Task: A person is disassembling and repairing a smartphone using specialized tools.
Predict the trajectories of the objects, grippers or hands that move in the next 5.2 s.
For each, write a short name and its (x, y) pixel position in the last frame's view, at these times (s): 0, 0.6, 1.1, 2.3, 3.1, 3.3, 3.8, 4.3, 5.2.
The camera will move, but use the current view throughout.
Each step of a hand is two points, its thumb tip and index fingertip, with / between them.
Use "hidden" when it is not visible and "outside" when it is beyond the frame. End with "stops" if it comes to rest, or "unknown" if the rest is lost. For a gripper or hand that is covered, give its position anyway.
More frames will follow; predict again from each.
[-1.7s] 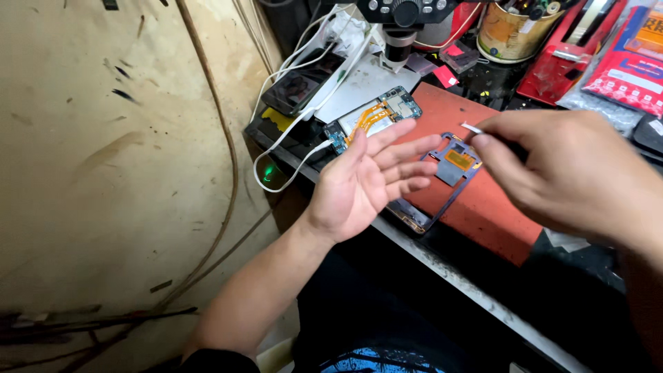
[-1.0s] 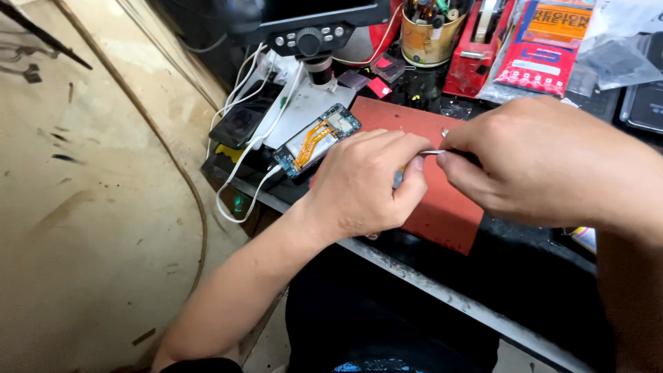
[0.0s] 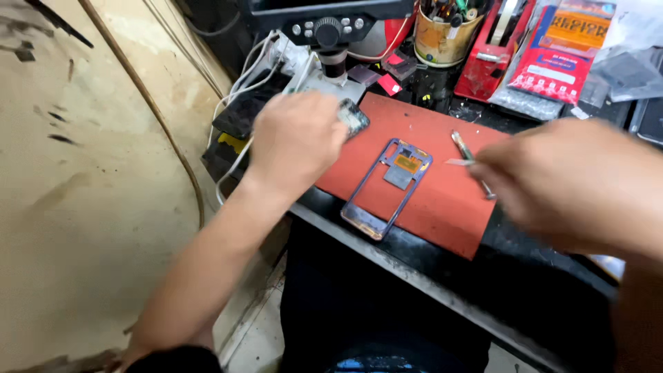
purple phone midframe: (387, 189) (387, 189) (387, 189) (387, 189) (387, 189) (387, 189) (389, 177) (350, 181) (324, 189)
thin metal blade tool: (464, 163) (421, 160) (416, 185) (354, 171) (433, 121) (448, 120) (451, 131) (406, 171) (409, 157)
left hand: (326, 124)/(319, 128) (400, 165)/(391, 170) (313, 168)/(296, 177) (322, 155)/(322, 158) (403, 201)/(373, 147) (404, 208)/(378, 152) (386, 161)/(387, 165) (333, 126)/(332, 99) (300, 166)/(353, 139)
right hand: (481, 171)/(503, 188) (432, 172)/(448, 173) (422, 184)/(429, 183) (377, 193)/(375, 178) (440, 129)/(439, 119) (455, 131)/(453, 117) (463, 140)/(462, 129) (387, 191)/(400, 200) (411, 168)/(392, 145)

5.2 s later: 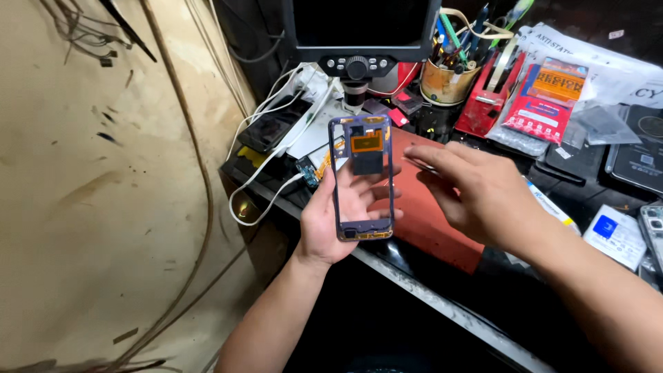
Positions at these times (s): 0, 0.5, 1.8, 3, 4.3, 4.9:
purple phone midframe: (362, 178) (365, 184) (362, 195) (361, 194) (361, 189) (372, 188)
thin metal blade tool: (425, 167) (406, 166) (393, 172) (392, 173) (394, 169) (407, 166)
left hand: (329, 169)/(374, 151) (334, 173)/(369, 159) (324, 182)/(390, 172) (324, 181)/(385, 176) (327, 179)/(388, 172) (337, 168)/(401, 164)
right hand: (425, 177)/(411, 156) (414, 173)/(403, 162) (416, 173)/(399, 174) (409, 175)/(397, 177) (410, 170)/(398, 171) (424, 163)/(412, 166)

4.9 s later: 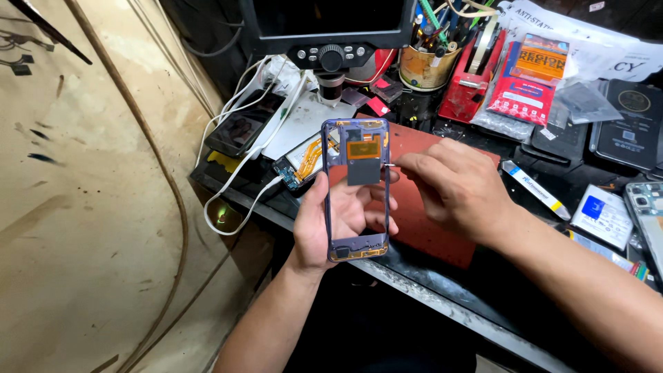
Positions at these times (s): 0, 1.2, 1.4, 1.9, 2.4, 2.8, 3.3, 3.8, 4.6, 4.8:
purple phone midframe: (356, 190) (337, 190) (338, 195) (341, 201) (345, 201) (348, 198) (335, 191) (346, 193) (334, 190) (337, 193)
thin metal blade tool: (394, 166) (409, 172) (406, 170) (391, 183) (382, 182) (385, 180) (386, 195) (381, 181) (388, 188) (382, 185)
left hand: (317, 175)/(387, 164) (296, 176)/(364, 165) (295, 183)/(368, 173) (299, 187)/(383, 189) (306, 186)/(384, 174) (308, 180)/(380, 171) (296, 176)/(367, 166) (305, 178)/(376, 169) (292, 176)/(359, 170) (295, 180)/(364, 172)
right hand: (412, 161)/(399, 165) (415, 171)/(407, 173) (412, 171)/(402, 172) (410, 190)/(392, 171) (404, 190)/(387, 178) (401, 183)/(393, 182) (403, 196)/(391, 194) (402, 179)/(387, 180) (397, 186)/(389, 181) (393, 183)/(386, 180)

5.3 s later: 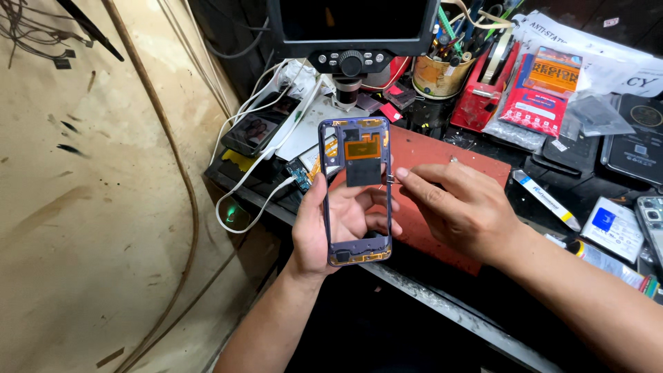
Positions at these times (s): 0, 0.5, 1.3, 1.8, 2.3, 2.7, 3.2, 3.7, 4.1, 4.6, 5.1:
purple phone midframe: (356, 192) (364, 196) (351, 193) (359, 196) (352, 197) (351, 196) (355, 195) (352, 200) (350, 190) (345, 180) (346, 165)
thin metal blade tool: (396, 181) (396, 186) (397, 186) (394, 188) (415, 187) (399, 195) (390, 193) (433, 162) hidden hidden hidden
left hand: (318, 178)/(387, 170) (326, 183)/(392, 177) (312, 182)/(384, 172) (320, 183)/(392, 173) (311, 185)/(388, 179) (310, 185)/(386, 175) (314, 182)/(389, 173) (305, 189)/(382, 186) (306, 186)/(379, 175) (304, 175)/(369, 164) (310, 179)/(373, 158)
right hand: (411, 183)/(400, 179) (417, 185)/(402, 187) (417, 184)/(402, 182) (422, 183)/(402, 189) (422, 183)/(411, 185) (414, 189)/(403, 191) (413, 192)/(399, 195) (439, 164)/(421, 167) (439, 154)/(426, 153) (396, 218)/(394, 213) (384, 210)/(380, 221)

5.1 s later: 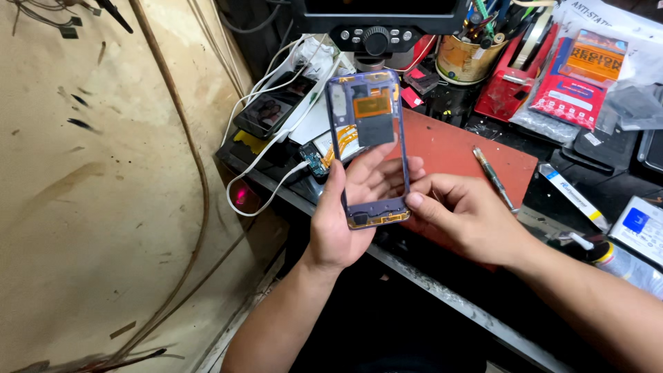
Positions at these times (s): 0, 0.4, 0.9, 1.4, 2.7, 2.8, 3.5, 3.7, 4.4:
purple phone midframe: (368, 149) (358, 158) (367, 167) (373, 172) (377, 172) (379, 175) (375, 166) (380, 168) (368, 165)
left hand: (329, 162)/(397, 143) (322, 173)/(390, 154) (329, 183)/(405, 169) (344, 190)/(410, 171) (340, 183)/(414, 170) (340, 187)/(413, 172) (332, 178)/(412, 166) (341, 182)/(418, 168) (326, 171)/(405, 162)
right hand: (404, 197)/(398, 209) (446, 184)/(427, 149) (441, 189)/(428, 179) (447, 184)/(428, 175) (438, 181)/(421, 171) (431, 186)/(419, 173) (447, 179)/(431, 166) (451, 176)/(430, 166) (434, 193)/(424, 173)

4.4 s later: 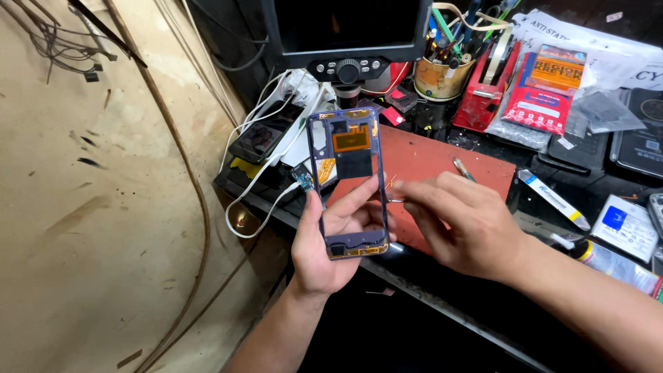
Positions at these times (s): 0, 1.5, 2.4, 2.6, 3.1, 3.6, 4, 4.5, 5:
purple phone midframe: (348, 183) (356, 194) (357, 188) (368, 196) (373, 197) (373, 198) (370, 201) (367, 201) (363, 204)
thin metal blade tool: (398, 201) (395, 196) (429, 220) (434, 226) (432, 223) (431, 226) (428, 229) (425, 225) (420, 225)
left hand: (309, 192)/(383, 178) (320, 207)/(392, 189) (319, 206)/(391, 187) (335, 218)/(403, 189) (343, 219)/(404, 193) (340, 220)/(402, 195) (337, 222)/(399, 200) (335, 225)/(398, 199) (327, 223)/(395, 201)
right hand: (409, 206)/(397, 188) (422, 200)/(401, 193) (409, 214)/(408, 194) (406, 212)/(409, 192) (406, 211)/(408, 193) (405, 213)/(409, 202) (403, 219)/(408, 205) (403, 216)/(404, 199) (400, 220)/(400, 193)

